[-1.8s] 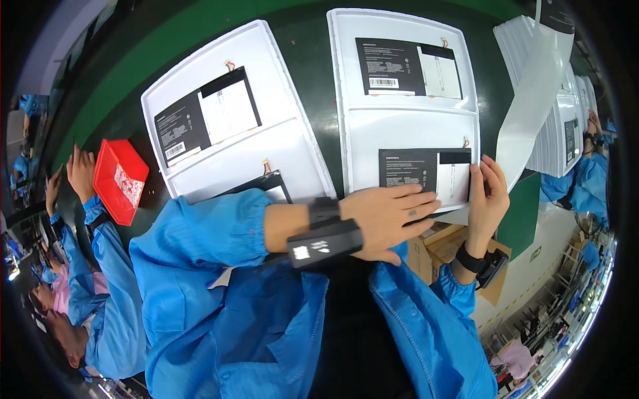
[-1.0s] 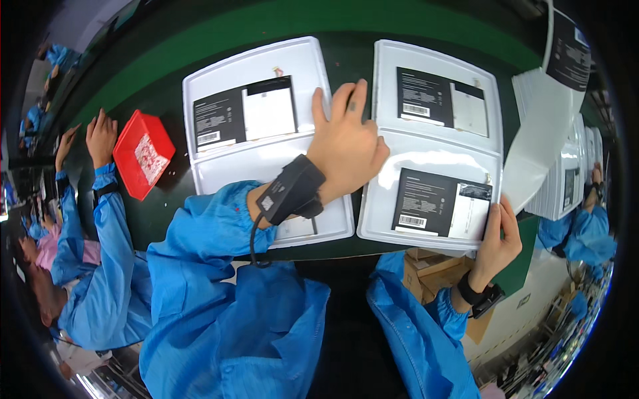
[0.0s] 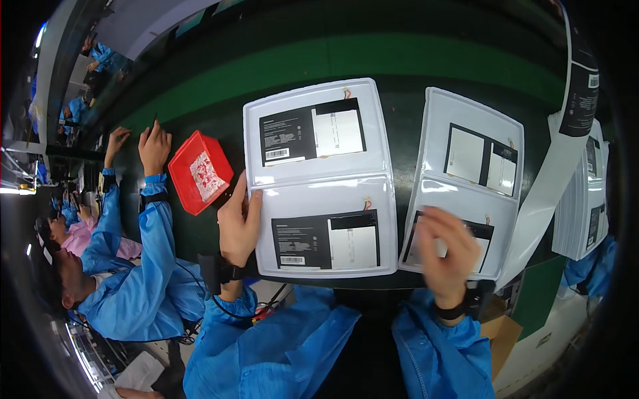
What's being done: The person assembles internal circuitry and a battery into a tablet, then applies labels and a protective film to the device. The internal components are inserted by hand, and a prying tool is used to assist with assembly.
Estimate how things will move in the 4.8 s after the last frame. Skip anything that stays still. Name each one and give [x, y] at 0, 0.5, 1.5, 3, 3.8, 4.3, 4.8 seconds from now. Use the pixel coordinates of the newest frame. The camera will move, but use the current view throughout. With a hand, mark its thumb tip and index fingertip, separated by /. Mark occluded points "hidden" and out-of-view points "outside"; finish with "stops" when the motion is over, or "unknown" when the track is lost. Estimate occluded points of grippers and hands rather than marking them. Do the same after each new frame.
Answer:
long backing strip of black labels: [564, 145] [550, 157] [509, 178] [560, 168] stops
black barcode label: hidden hidden [503, 278] [505, 347] [436, 197] [472, 152] [469, 151]
black barcode label: hidden hidden [495, 245] [532, 226] stops
left hand: [260, 195]/[248, 171] [289, 205]/[281, 172] [509, 228]/[510, 233] [445, 299]/[456, 246] [419, 207]/[420, 174] [428, 145]/[436, 135] [427, 145]/[435, 134]
right hand: [426, 233]/[429, 223] [534, 220]/[543, 209] [522, 295]/[532, 287] [534, 330]/[536, 324] [450, 193]/[448, 193] [486, 157]/[481, 162] [483, 155]/[479, 160]

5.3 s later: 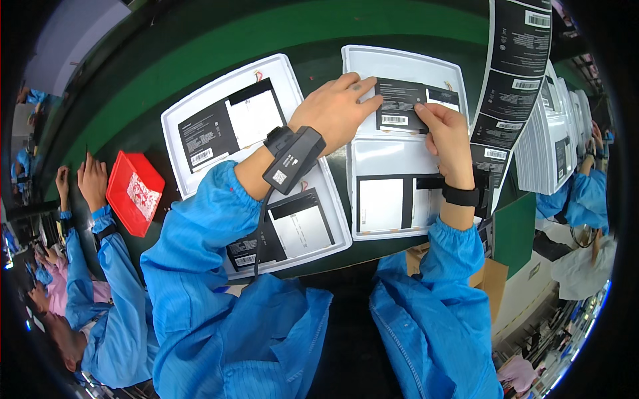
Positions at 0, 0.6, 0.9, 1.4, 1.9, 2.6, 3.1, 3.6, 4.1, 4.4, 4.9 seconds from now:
long backing strip of black labels: [512, 95] [512, 95] [512, 95] [496, 116] [473, 110] [478, 137] stops
black barcode label: [489, 167] [489, 167] [489, 167] [469, 191] [448, 204] [482, 234] [367, 267] [385, 203] [382, 201] [382, 201] [381, 193]
left hand: [352, 110]/[374, 93] [391, 141]/[384, 95] [415, 178]/[422, 106] [473, 188]/[474, 169] [458, 158]/[468, 159] [431, 278]/[454, 206] [361, 262]/[357, 258] [334, 216]/[342, 201] [339, 218]/[350, 202] [346, 221]/[357, 206] [388, 271]/[403, 221]
right hand: [419, 106]/[416, 110] [417, 155]/[424, 134] [422, 169]/[424, 144] [491, 184]/[496, 175] [476, 192]/[482, 185] [513, 260]/[511, 252] [384, 263]/[389, 251] [412, 205]/[409, 205] [408, 203]/[406, 203] [407, 205]/[405, 205] [466, 196]/[476, 181]

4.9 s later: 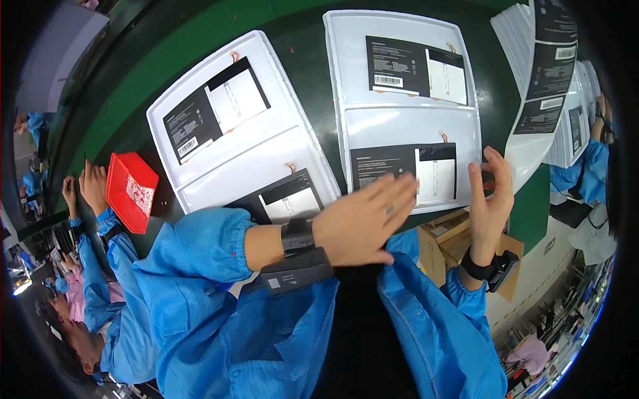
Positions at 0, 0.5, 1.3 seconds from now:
white plastic tray with two batteries: [406, 110] [414, 108] [222, 159]
black barcode label: [396, 67] [403, 65] [191, 127]
black barcode label: [382, 168] [387, 175] [228, 240]
left hand: [394, 252]/[408, 197] [350, 122]/[328, 124] [181, 198]/[168, 191]
right hand: [477, 167]/[488, 151] [490, 160]/[491, 159] [334, 174]/[338, 164]

